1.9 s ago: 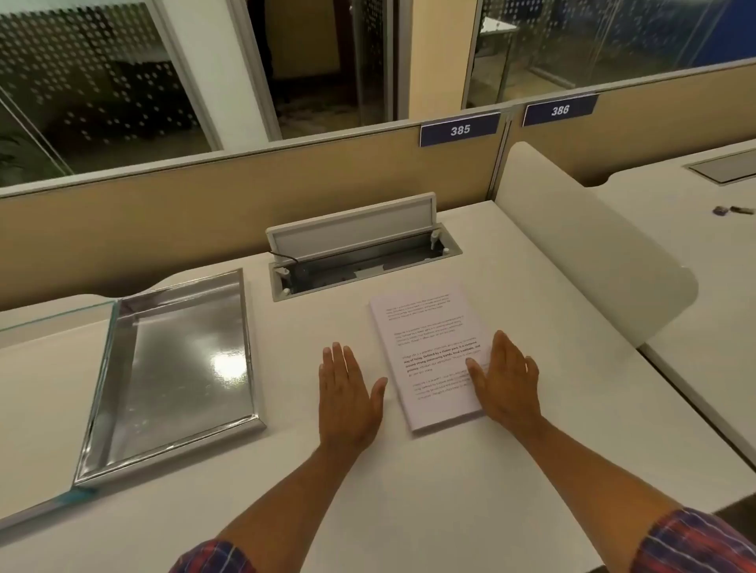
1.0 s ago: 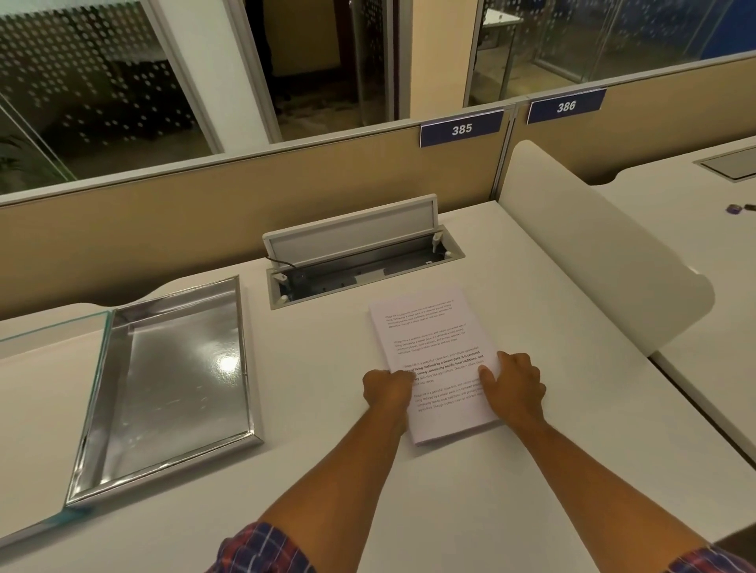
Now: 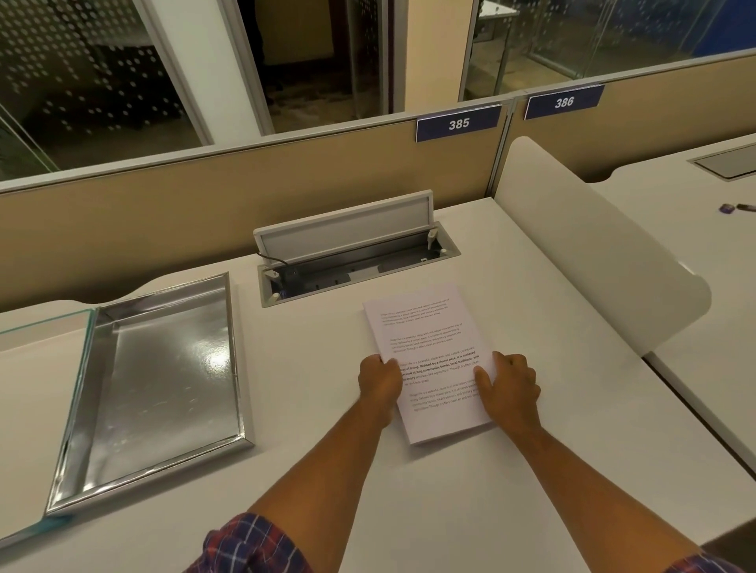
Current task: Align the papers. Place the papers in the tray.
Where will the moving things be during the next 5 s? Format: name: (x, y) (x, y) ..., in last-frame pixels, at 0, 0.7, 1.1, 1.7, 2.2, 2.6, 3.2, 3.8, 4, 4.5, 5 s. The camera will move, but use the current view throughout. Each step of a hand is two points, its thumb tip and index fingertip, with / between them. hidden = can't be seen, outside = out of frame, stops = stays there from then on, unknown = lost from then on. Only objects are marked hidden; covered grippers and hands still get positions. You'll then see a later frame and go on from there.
stack of printed papers: (430, 360) (379, 392) (307, 379) (291, 422) (267, 443) (268, 444) (284, 433) (288, 412) (268, 410) (170, 377) (171, 366)
left hand: (394, 368)/(397, 362) (317, 399)/(325, 383) (226, 424)/(232, 402) (222, 467)/(217, 449) (153, 439)/(182, 399) (155, 425)/(179, 401) (214, 461)/(193, 431) (230, 472)/(220, 451) (209, 465)/(203, 448) (102, 415)/(111, 402) (113, 396)/(124, 384)
right hand: (480, 372)/(496, 366) (432, 377)/(427, 393) (375, 384)/(364, 371) (354, 420)/(340, 405) (335, 388)/(340, 339) (329, 359)/(326, 350) (348, 426)/(345, 392) (345, 429)/(338, 423) (324, 418)/(325, 420) (221, 372)/(229, 381) (206, 356)/(218, 361)

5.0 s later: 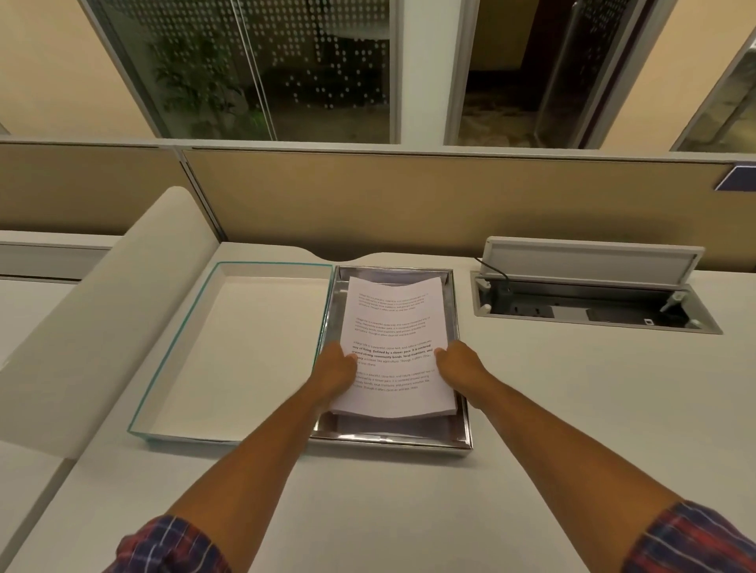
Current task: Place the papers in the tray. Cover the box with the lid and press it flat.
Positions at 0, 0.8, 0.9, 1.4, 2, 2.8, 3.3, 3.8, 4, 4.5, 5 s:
teal and white box lid: (242, 347) (242, 347) (242, 347) (242, 347) (242, 347) (230, 328) (308, 273) (387, 299) (393, 310) (391, 327) (388, 336)
left hand: (351, 353)/(354, 343) (349, 356)/(351, 352) (350, 356)/(351, 352) (339, 382)/(343, 375) (218, 431)/(163, 461) (245, 410)/(204, 390) (295, 373)/(259, 329) (379, 390)/(381, 337) (380, 408)/(387, 354) (363, 440)/(383, 391) (359, 456)/(379, 406)
right hand: (436, 348)/(438, 355) (400, 418)/(417, 383) (401, 438)/(416, 400) (402, 440)/(416, 401) (402, 439)/(417, 401) (402, 440)/(416, 401) (403, 441)/(417, 399) (449, 418)/(456, 379) (502, 403)/(500, 382) (484, 381)/(472, 398) (467, 407)/(475, 429)

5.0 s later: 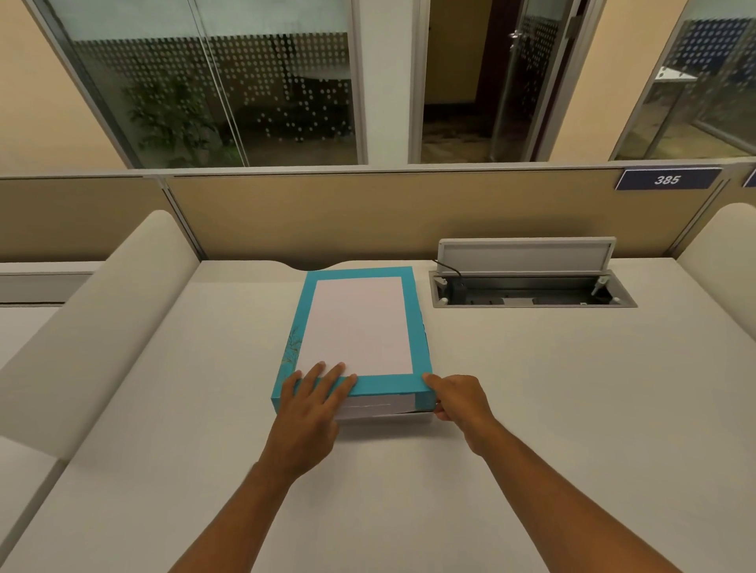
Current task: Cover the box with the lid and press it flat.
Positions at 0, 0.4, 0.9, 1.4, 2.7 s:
left hand: (335, 426)/(349, 381) (341, 435)/(348, 396) (351, 328)/(334, 307) (355, 306)/(338, 285) (359, 328)/(338, 299)
right hand: (424, 375)/(433, 393) (425, 388)/(431, 405) (376, 368)/(399, 336) (360, 369)/(377, 334) (361, 367)/(385, 332)

